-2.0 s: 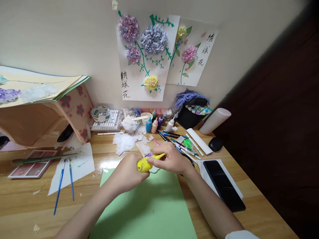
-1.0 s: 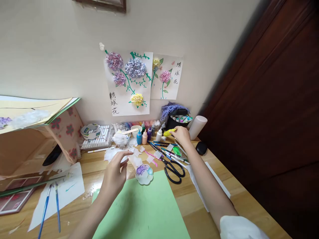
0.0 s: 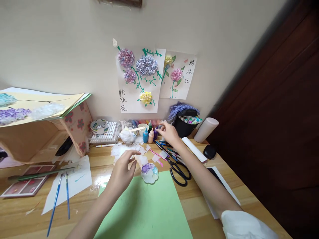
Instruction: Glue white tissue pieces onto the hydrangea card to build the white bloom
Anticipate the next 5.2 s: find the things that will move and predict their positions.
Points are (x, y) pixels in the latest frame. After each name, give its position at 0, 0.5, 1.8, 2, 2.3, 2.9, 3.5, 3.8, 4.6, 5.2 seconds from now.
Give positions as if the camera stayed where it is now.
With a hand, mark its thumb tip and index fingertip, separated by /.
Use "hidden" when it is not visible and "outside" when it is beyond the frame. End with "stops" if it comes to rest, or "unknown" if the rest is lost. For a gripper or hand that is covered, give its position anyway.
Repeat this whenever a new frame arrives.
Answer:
green paint bottle: (150, 126) (150, 126) (155, 120) (160, 128) (161, 164) (166, 175) (159, 155) (160, 158) (159, 160) (159, 162)
left hand: (135, 160)/(141, 155) (134, 159)/(139, 154) (133, 159)/(138, 155) (139, 159)/(142, 153) (169, 170)/(167, 160) (160, 174)/(156, 167) (162, 168)/(160, 164) (162, 170)/(162, 162) (160, 169)/(160, 164) (158, 169)/(158, 166)
right hand: (158, 129)/(159, 126) (150, 135)/(152, 134) (158, 118)/(162, 117) (164, 124)/(168, 123) (161, 157)/(162, 156) (170, 175)/(169, 172) (151, 159)/(161, 157) (153, 160)/(164, 159) (151, 165)/(163, 162) (151, 167)/(162, 164)

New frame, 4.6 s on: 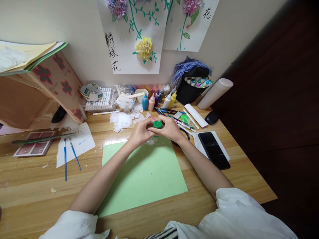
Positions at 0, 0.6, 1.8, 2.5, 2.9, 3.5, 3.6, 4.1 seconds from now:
green paint bottle: (158, 125) (157, 127) (159, 126) (158, 126) (158, 126) (158, 126) (158, 126) (163, 120)
left hand: (158, 133)/(158, 128) (157, 133)/(157, 130) (155, 134)/(158, 128) (156, 133)/(157, 129) (156, 133)/(156, 130) (157, 134)/(156, 130) (158, 134)/(157, 130) (153, 121)/(156, 116)
right hand: (149, 129)/(162, 126) (149, 131)/(161, 129) (151, 130)/(163, 126) (150, 131)/(161, 127) (151, 131)/(162, 128) (150, 131)/(161, 128) (150, 131)/(162, 128) (159, 116)/(169, 119)

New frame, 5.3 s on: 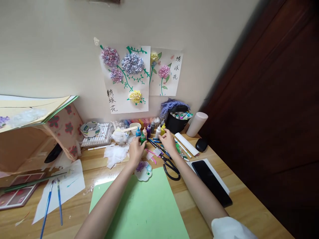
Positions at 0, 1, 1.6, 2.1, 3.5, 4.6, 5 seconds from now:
white paint bottle: (158, 132) (164, 145) (157, 179) (151, 160) stops
left hand: (146, 141)/(144, 140) (145, 140)/(144, 137) (154, 175)/(159, 167) (153, 166)/(152, 160) (150, 166)/(153, 162) stops
right hand: (159, 136)/(162, 130) (170, 133)/(166, 136) (153, 160)/(154, 167) (149, 167)/(148, 157) (148, 165)/(152, 163) stops

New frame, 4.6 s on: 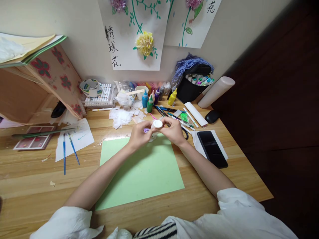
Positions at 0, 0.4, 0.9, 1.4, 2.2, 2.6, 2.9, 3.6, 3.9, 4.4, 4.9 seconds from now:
white paint bottle: (158, 124) (158, 125) (158, 124) (164, 117) (167, 105) (168, 91) (167, 96) (168, 102) stops
flower-shaped paint palette: (150, 134) (150, 134) (150, 134) (150, 134) (150, 134) (150, 134) (150, 134) (150, 134) (149, 135) (144, 137) (56, 184)
left hand: (156, 129)/(157, 127) (157, 129)/(157, 127) (157, 129)/(158, 127) (148, 118)/(153, 115) (174, 101)/(169, 101) (174, 93)/(170, 94) (172, 97)/(169, 95) (137, 131)/(136, 137) (145, 136)/(142, 135) (140, 137)/(136, 136) (47, 188)/(48, 184)
right hand: (153, 129)/(158, 127) (154, 128)/(159, 127) (153, 129)/(159, 126) (164, 115)/(167, 115) (177, 108)/(173, 111) (193, 131)/(189, 129) (189, 133)/(184, 133) (165, 143)/(162, 137) (163, 143)/(160, 137) (164, 145)/(161, 138) (84, 154)/(84, 156)

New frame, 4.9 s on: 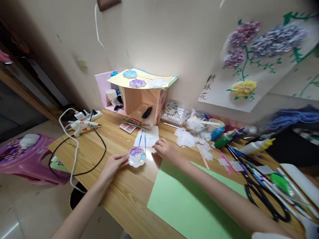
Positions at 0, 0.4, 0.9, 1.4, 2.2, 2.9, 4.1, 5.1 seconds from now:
flower-shaped paint palette: (137, 157) (133, 147) (138, 141) (170, 157) stops
blue paintbrush: (145, 141) (145, 144) (157, 138) (199, 170) (194, 170) (195, 169) (192, 172) (194, 171)
left hand: (132, 156)/(131, 155) (128, 147)/(127, 146) (135, 142)/(134, 140) (166, 153)/(165, 151) (166, 154)/(164, 152) (164, 153)/(164, 152) stops
right hand: (156, 149)/(154, 150) (146, 144)/(148, 146) (156, 142)/(155, 146) (196, 168)/(192, 172) (192, 168)/(188, 172) stops

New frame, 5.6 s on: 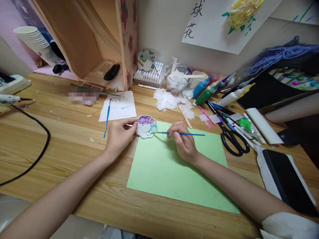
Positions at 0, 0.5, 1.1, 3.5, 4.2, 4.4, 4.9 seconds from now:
blue paintbrush: (179, 133) (180, 135) (177, 138) (184, 128) (170, 121) stops
left hand: (140, 123)/(140, 119) (139, 123)/(140, 119) (139, 123)/(140, 119) (144, 129)/(148, 135) (137, 128)/(133, 134) (138, 125)/(135, 130) (139, 122)/(135, 126)
right hand: (175, 134)/(169, 140) (175, 135)/(169, 141) (173, 135)/(168, 142) (174, 127)/(169, 129) (168, 123)/(162, 130) stops

